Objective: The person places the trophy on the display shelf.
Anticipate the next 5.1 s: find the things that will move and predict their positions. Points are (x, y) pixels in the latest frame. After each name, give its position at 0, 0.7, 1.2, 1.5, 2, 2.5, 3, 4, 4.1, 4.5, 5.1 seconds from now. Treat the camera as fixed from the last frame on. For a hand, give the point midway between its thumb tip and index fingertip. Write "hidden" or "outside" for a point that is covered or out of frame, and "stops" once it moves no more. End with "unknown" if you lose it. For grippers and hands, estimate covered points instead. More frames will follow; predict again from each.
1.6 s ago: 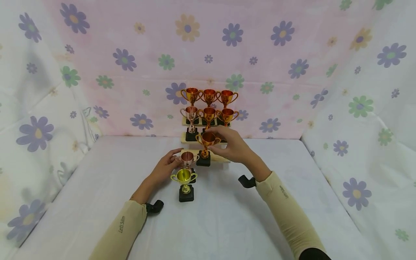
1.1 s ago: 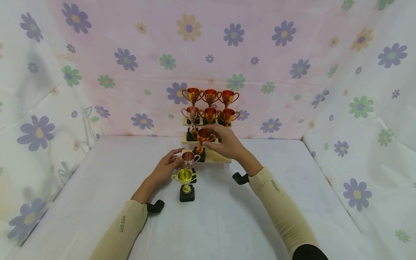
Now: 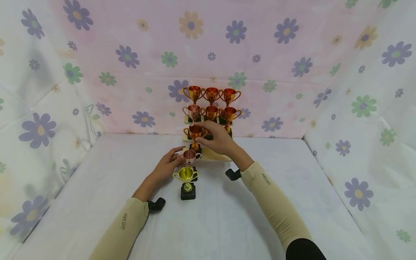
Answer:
right hand: (191, 132) (189, 132) (189, 131) (190, 131) (196, 135) (202, 140) (194, 150) (186, 157) (186, 157) (187, 156) (193, 153)

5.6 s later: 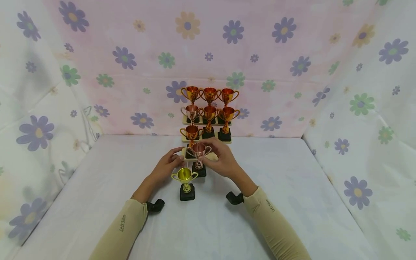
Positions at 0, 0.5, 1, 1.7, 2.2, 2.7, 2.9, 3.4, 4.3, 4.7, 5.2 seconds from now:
pinkish-silver trophy: (199, 160) (202, 155) (206, 149) (210, 146) (210, 145) stops
right hand: (195, 150) (200, 146) (204, 141) (209, 136) (209, 135) (207, 134) (207, 134) (207, 134) (215, 135) (192, 153) (177, 172)

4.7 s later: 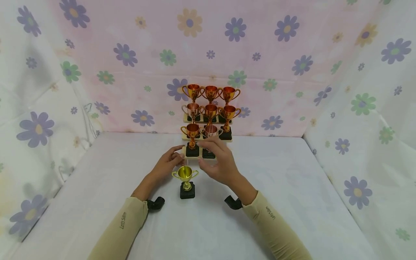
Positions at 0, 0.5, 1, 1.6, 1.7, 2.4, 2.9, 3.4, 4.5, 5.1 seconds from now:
yellow-gold trophy: (187, 182) (187, 182) (187, 183) (191, 180) (193, 179) (208, 167) (216, 158) (224, 152) (227, 144) (227, 144)
right hand: (193, 152) (177, 170) (176, 176) (181, 172) (183, 171) (200, 159) (210, 149) (218, 142) (222, 135) (221, 134)

